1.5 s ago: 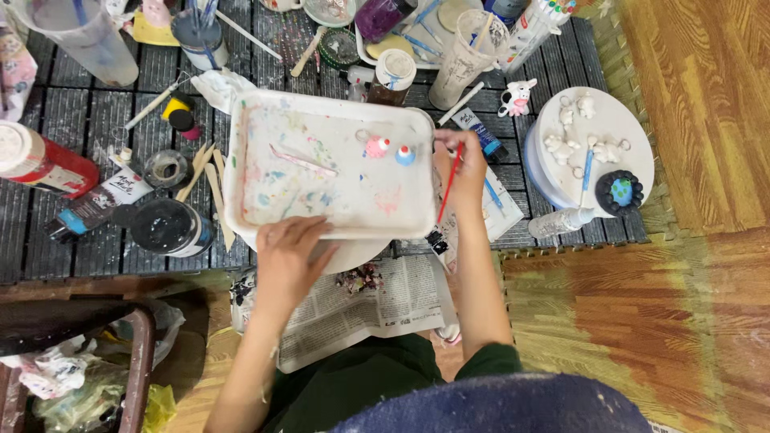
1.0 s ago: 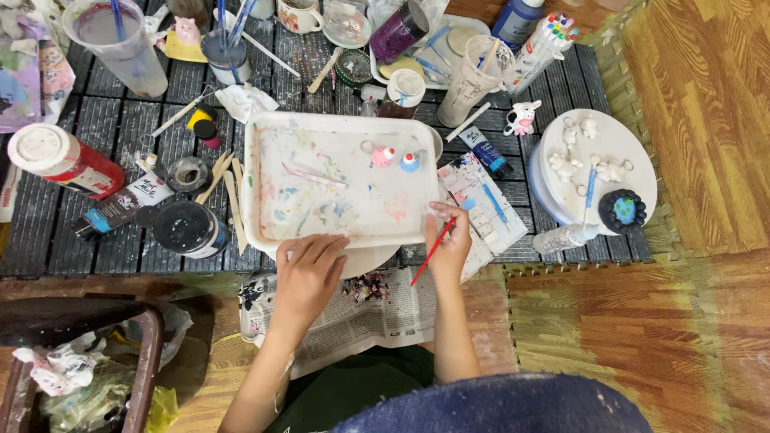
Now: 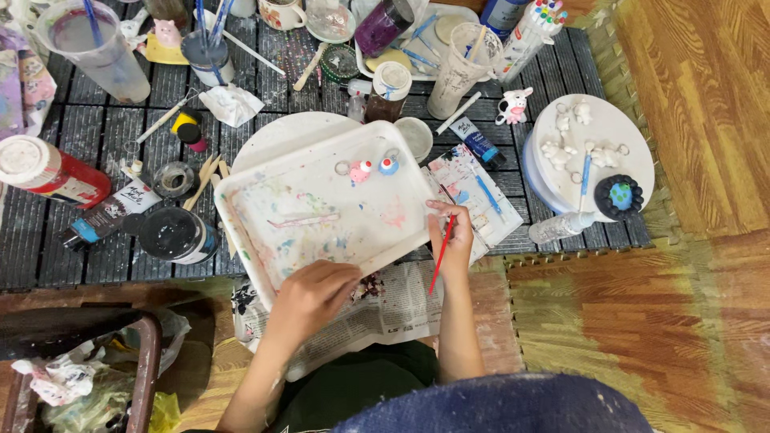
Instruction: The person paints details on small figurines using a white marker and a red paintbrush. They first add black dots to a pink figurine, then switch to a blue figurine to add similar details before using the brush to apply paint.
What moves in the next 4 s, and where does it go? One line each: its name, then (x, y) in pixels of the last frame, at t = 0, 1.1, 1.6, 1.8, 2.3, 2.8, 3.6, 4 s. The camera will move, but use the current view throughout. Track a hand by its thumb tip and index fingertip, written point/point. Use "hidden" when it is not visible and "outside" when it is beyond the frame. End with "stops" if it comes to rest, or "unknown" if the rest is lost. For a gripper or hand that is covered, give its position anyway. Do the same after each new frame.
white paint-stained plastic tray: (327, 210) (312, 199) (311, 197) (310, 196) (309, 195) (312, 193) (316, 210) (316, 210)
red paintbrush: (442, 253) (415, 236) (411, 231) (421, 223) (423, 226) (396, 239) (495, 178) (344, 56)
blue figurine keychain: (387, 165) (395, 192) (392, 193) (394, 192) (393, 191) (393, 199) stops
left hand: (353, 283)/(353, 275) (328, 250)/(324, 243) (328, 250)/(323, 241) (328, 248)/(323, 241) (327, 248)/(323, 241) (372, 272)/(368, 259) (243, 214)/(232, 207) (200, 215)/(173, 196)
right hand: (431, 216)/(440, 216) (401, 201)/(408, 200) (404, 205)/(402, 196) (406, 189)/(416, 191) (412, 191)/(425, 189) (392, 224)/(397, 209) (475, 169)/(475, 169) (334, 55)/(335, 55)

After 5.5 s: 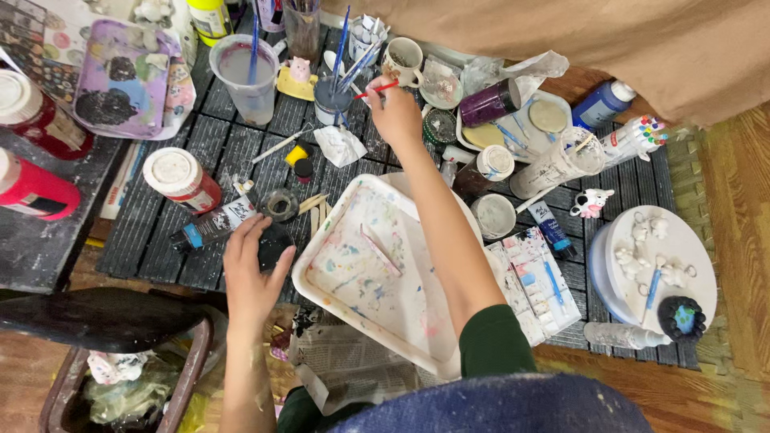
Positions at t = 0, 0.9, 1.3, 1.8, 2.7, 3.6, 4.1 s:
red paintbrush: (374, 90) (367, 100) (369, 97) (401, 104) (445, 123) (340, 118) (340, 118)
left hand: (289, 250)/(264, 224) (286, 253)/(258, 229) (284, 254)/(258, 231) (287, 257)/(262, 237) (303, 262)/(282, 242) (304, 252)/(290, 243) (273, 275)/(274, 272)
right hand: (369, 91)/(373, 90) (359, 103)/(363, 99) (364, 102)/(366, 97) (403, 98)/(403, 100) (465, 118)/(457, 123) (376, 135)/(393, 106) (538, 296)/(542, 284)

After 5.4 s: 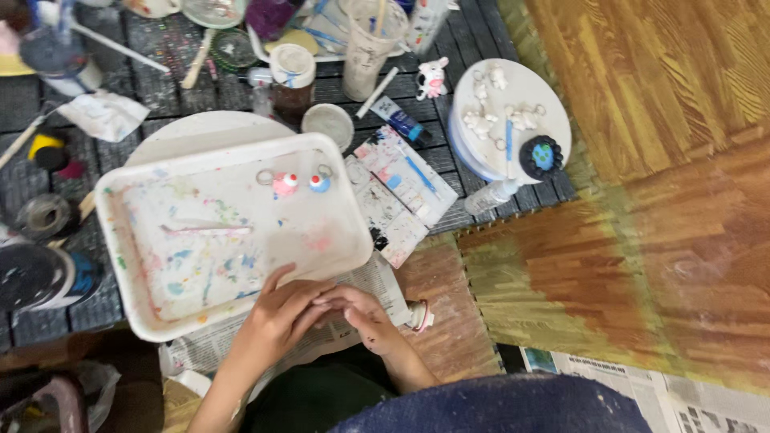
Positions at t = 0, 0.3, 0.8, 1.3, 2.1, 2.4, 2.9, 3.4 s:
left hand: (326, 305)/(325, 285) (301, 316)/(300, 306) (203, 306)/(210, 299) (102, 318)/(111, 296) (150, 310)/(149, 313) (155, 319)/(180, 310) (146, 326)/(141, 323) (49, 310)/outside
right hand: (349, 306)/(323, 298) (334, 324)/(316, 302) (383, 266)/(376, 265) (393, 264)/(383, 259) (379, 277)/(382, 264) (355, 271)/(349, 263) (287, 277)/(285, 263) (183, 312)/(170, 301)

